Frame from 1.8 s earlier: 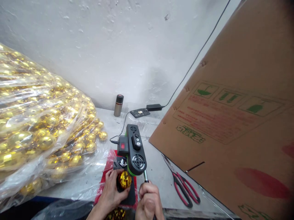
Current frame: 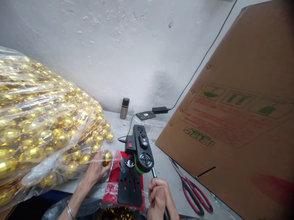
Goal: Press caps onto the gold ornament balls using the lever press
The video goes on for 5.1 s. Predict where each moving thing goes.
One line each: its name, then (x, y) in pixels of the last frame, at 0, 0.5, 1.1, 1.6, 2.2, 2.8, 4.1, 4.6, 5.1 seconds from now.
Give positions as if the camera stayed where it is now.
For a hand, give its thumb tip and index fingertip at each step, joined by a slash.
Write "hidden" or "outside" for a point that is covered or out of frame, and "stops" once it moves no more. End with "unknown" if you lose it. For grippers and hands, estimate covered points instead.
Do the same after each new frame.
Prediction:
gold ornament ball: (107, 158) (121, 177) (130, 180) (130, 182) (131, 182) (132, 182) hidden hidden hidden
gold ornament ball: (96, 149) (96, 149) (96, 149) (96, 149) (96, 149) (96, 149) (95, 149) (106, 164) (115, 173)
metal press lever with black grip: (159, 191) (168, 194) (167, 198) (158, 196) (157, 194) (157, 194) hidden (165, 195) (168, 195)
left hand: (107, 160)/(107, 152) (121, 177)/(119, 169) (131, 186)/(130, 173) (132, 187)/(130, 176) (132, 189)/(130, 174) (132, 188)/(131, 173) (98, 153)/(103, 147) (111, 163)/(108, 160) (115, 170)/(116, 167)
right hand: (159, 185)/(147, 201) (160, 173)/(151, 189) (160, 180)/(149, 192) (157, 194)/(144, 205) (156, 195)/(145, 204) (155, 194)/(144, 204) unknown

